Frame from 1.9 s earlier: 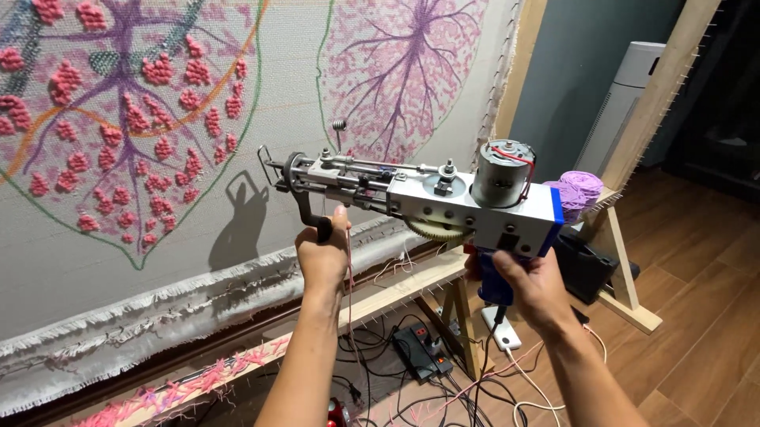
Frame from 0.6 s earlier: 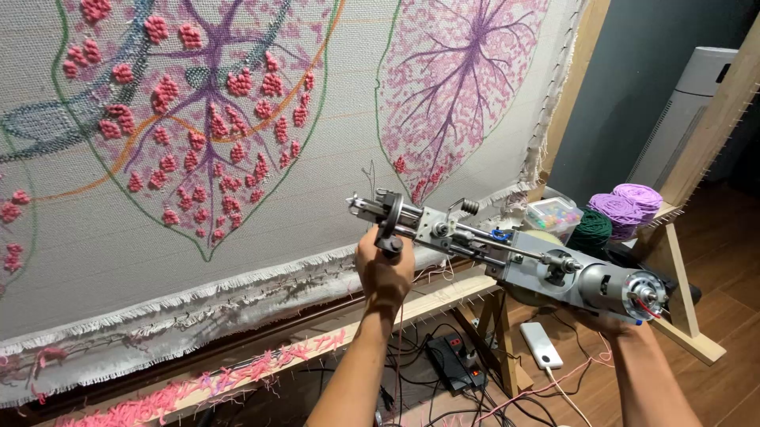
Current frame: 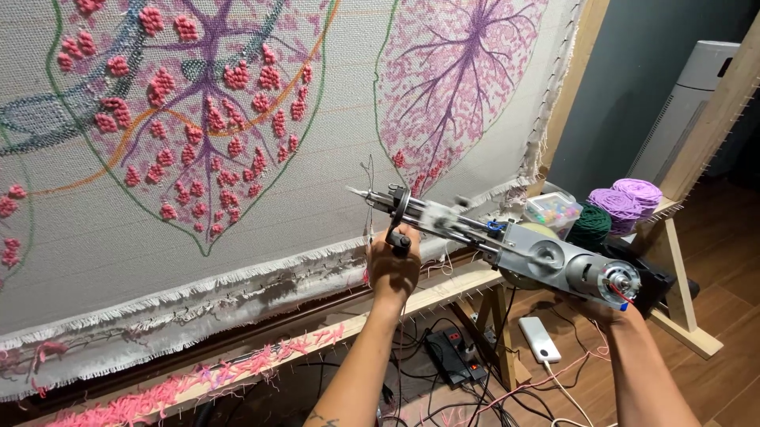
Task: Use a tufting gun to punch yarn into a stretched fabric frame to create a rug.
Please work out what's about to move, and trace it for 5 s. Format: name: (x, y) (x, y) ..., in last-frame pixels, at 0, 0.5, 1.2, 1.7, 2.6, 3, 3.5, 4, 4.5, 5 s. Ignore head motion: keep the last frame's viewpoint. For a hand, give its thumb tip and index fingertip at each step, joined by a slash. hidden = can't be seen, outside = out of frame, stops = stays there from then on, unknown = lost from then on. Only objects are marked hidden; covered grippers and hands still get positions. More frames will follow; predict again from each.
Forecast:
silver tufting gun: (501, 248) (495, 248) (496, 248) (496, 251) (496, 252) (491, 254) (476, 296) (498, 326) (481, 320) (477, 316)
pink yarn strand: (406, 318) (406, 318) (406, 318) (406, 318) (406, 318) (406, 318) (406, 318) (479, 289) (552, 260) (547, 205)
left hand: (412, 229)/(411, 236) (414, 228)/(412, 244) (412, 229)/(414, 243) (414, 233)/(415, 245) (415, 233)/(418, 247) (407, 233)/(413, 244) (390, 237)/(393, 254) (424, 248)/(423, 257) (401, 245)/(396, 258) (403, 234)/(396, 243)
right hand: (553, 347)/(540, 313) (568, 359)/(552, 323) (577, 371)/(558, 333) (576, 378)/(554, 339) (547, 329)/(525, 294) (541, 318)/(519, 284) (523, 292)/(500, 258) (451, 266)/(436, 238) (574, 175)/(568, 187) (574, 178)/(554, 179)

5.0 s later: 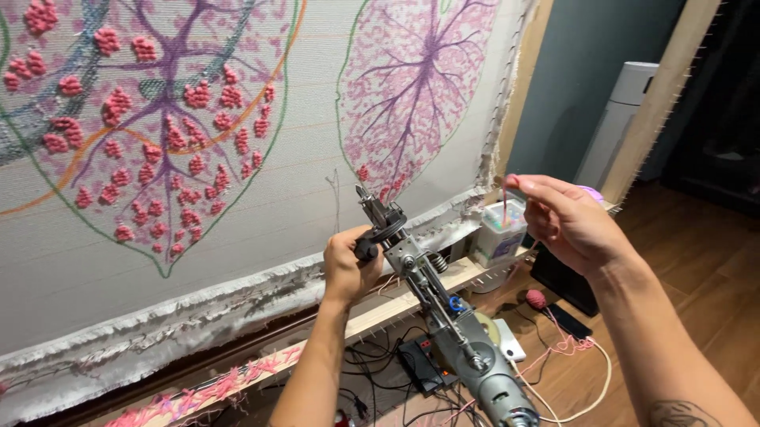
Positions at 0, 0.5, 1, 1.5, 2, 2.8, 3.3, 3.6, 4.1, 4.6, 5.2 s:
silver tufting gun: (450, 320) (469, 287) (457, 281) (441, 271) (438, 270) (438, 267) (438, 270) (439, 270) (441, 274) (447, 276) (445, 281)
pink yarn strand: (506, 206) (534, 175) (478, 180) (452, 207) (440, 220) (436, 220) (437, 224) (438, 222) (439, 223) (430, 210) (427, 198)
left hand: (375, 246)/(368, 254) (402, 215)/(396, 216) (383, 209)/(366, 221) (363, 210)/(345, 230) (360, 209)/(342, 228) (357, 206)/(339, 228) (357, 206)/(338, 226) (358, 207)/(340, 230) (359, 208)/(341, 230) (364, 210)/(350, 231) (367, 212)/(350, 228)
right hand: (529, 185)/(512, 187) (543, 179)/(526, 184) (494, 192)/(478, 192) (471, 214)/(453, 210) (478, 205)/(447, 211) (471, 224)/(461, 214) (462, 237)/(463, 229) (461, 235)/(463, 226) (464, 233)/(465, 226) (459, 228)/(461, 217) (447, 176)/(440, 181)

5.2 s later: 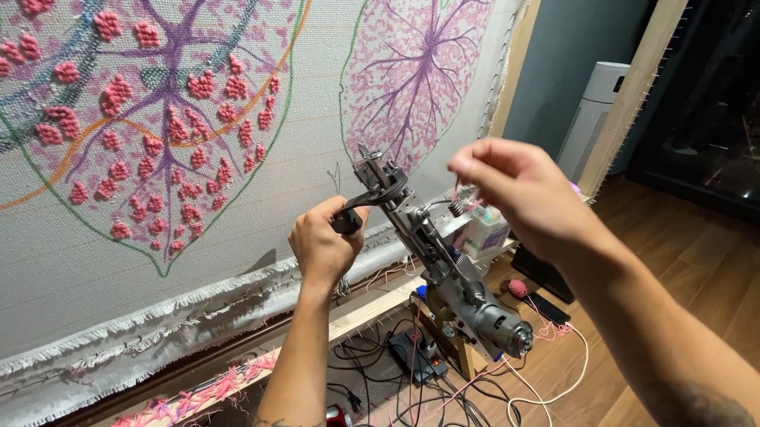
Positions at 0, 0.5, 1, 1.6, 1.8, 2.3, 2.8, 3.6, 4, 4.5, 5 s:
silver tufting gun: (446, 273) (451, 298) (462, 338) (424, 334) (407, 330) (405, 335) (410, 337) (424, 318) (417, 309) (421, 297) (416, 303)
pink yarn strand: (456, 186) (443, 185) (476, 265) (431, 266) (414, 264) (409, 264) (412, 263) (427, 259) (413, 232) (417, 224) (412, 230)
wire yarn threader with tassel: (342, 282) (342, 282) (342, 282) (342, 282) (332, 204) (343, 187) (344, 191) (333, 196) (289, 205) (305, 195) (308, 197)
left hand: (367, 206)/(349, 222) (380, 214)/(365, 224) (404, 240)/(402, 189) (367, 243)/(368, 218) (354, 244)/(358, 216) (356, 249)/(359, 222) (363, 249)/(367, 231) (367, 238)/(362, 220) (355, 229)/(343, 208) (356, 223)/(344, 201) (351, 229)/(341, 207)
right hand: (456, 168)/(447, 173) (450, 95)/(444, 103) (396, 169)/(389, 157) (349, 175)/(353, 168) (328, 175)/(330, 168) (362, 190)/(351, 182) (370, 197)/(351, 180) (367, 204)/(355, 195) (410, 180)/(399, 159) (417, 197)/(404, 192) (431, 213)/(413, 193)

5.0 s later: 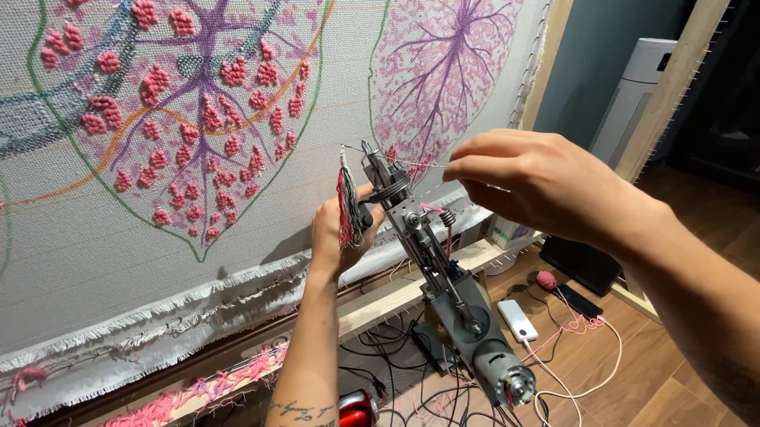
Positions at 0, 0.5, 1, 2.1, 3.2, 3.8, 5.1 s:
silver tufting gun: (444, 286) (449, 294) (451, 295) (457, 294) (460, 298) (451, 317) (431, 318)
pink yarn strand: (442, 213) (444, 215) (445, 215) (436, 202) (461, 255) (433, 208) (404, 204)
wire yarn threader with tassel: (347, 176) (347, 178) (350, 178) (333, 183) (343, 193) (360, 198) (492, 260)
left hand: (381, 211)/(370, 189) (386, 214)/(378, 191) (387, 215)/(381, 190) (390, 213)/(379, 190) (396, 216)/(389, 190) (400, 225)/(393, 215) (396, 221)/(407, 193)
right hand: (469, 193)/(450, 174) (490, 185)/(453, 164) (492, 183)/(456, 164) (424, 185)/(421, 169) (397, 179)/(404, 163) (411, 166)/(365, 143) (461, 204)/(453, 211)

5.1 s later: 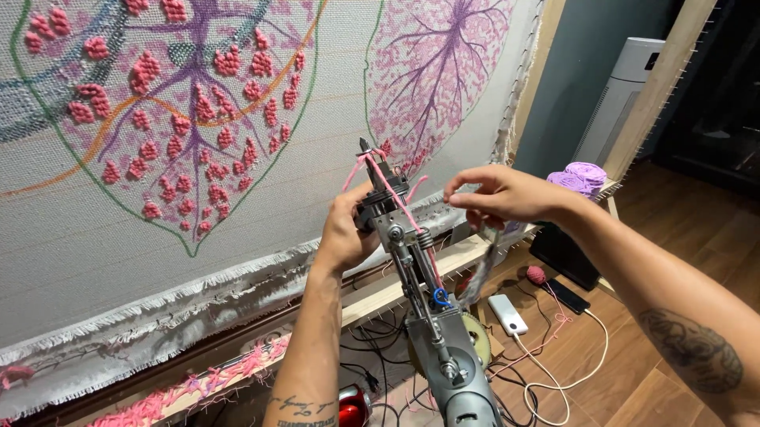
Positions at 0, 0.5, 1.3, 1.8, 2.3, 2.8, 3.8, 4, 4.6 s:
silver tufting gun: (425, 314) (430, 319) (425, 323) (419, 318) (419, 319) (418, 323) (402, 327) (405, 328) (400, 317)
pink yarn strand: (398, 199) (404, 208) (397, 210) (411, 181) (399, 209) (399, 213) (383, 214) (385, 216) (398, 204)
wire yarn threader with tassel: (487, 255) (472, 265) (441, 213) (477, 217) (465, 246) (460, 237) (479, 253) (458, 248) (477, 228)
left hand: (390, 217)/(401, 188) (393, 225)/(402, 213) (395, 223)/(400, 211) (380, 218)/(373, 219) (378, 210)/(391, 182) (389, 224)/(393, 212) (378, 203)/(397, 203) (385, 211)/(396, 211) (369, 199)/(389, 194)
right hand: (456, 199)/(447, 206) (427, 216)/(423, 222) (429, 170)/(422, 178) (499, 107)/(499, 117) (442, 164)/(443, 172) (425, 186)/(412, 175) (433, 235)/(432, 217) (431, 226)/(420, 217) (479, 151)/(474, 151)

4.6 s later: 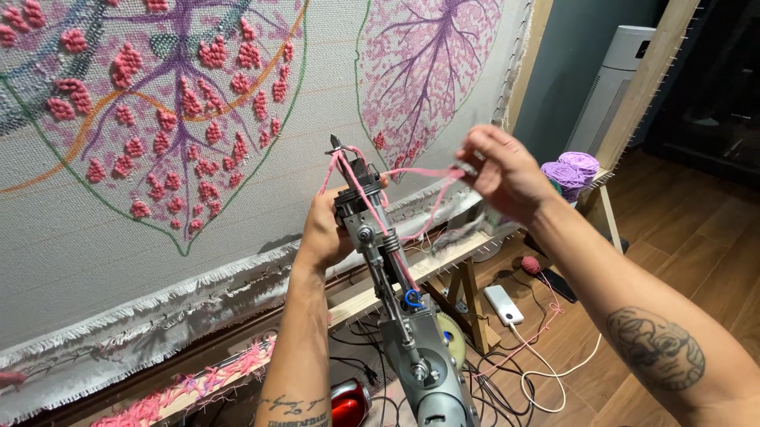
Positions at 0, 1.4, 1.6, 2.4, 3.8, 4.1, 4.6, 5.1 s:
silver tufting gun: (398, 316) (428, 283) (430, 266) (441, 235) (468, 250) (469, 250) (463, 225) (450, 209)
pink yarn strand: (392, 202) (380, 174) (377, 164) (358, 135) (403, 144) (409, 150) (398, 131) (434, 140)
wire yarn threader with tassel: (473, 223) (456, 184) (453, 188) hidden hidden hidden hidden hidden
left hand: (362, 197)/(383, 191) (356, 210)/(358, 204) (340, 188)/(347, 184) (351, 189)/(353, 190) (382, 199)/(373, 185) (380, 196)/(372, 186) (375, 195)/(364, 189) (360, 189)/(344, 192)
right hand: (472, 145)/(467, 145) (481, 126)/(479, 129) (476, 116)/(474, 121) (421, 147)/(399, 158) (407, 151)/(395, 150) (428, 169)/(416, 169) (456, 163)/(432, 168) (511, 170)/(508, 184)

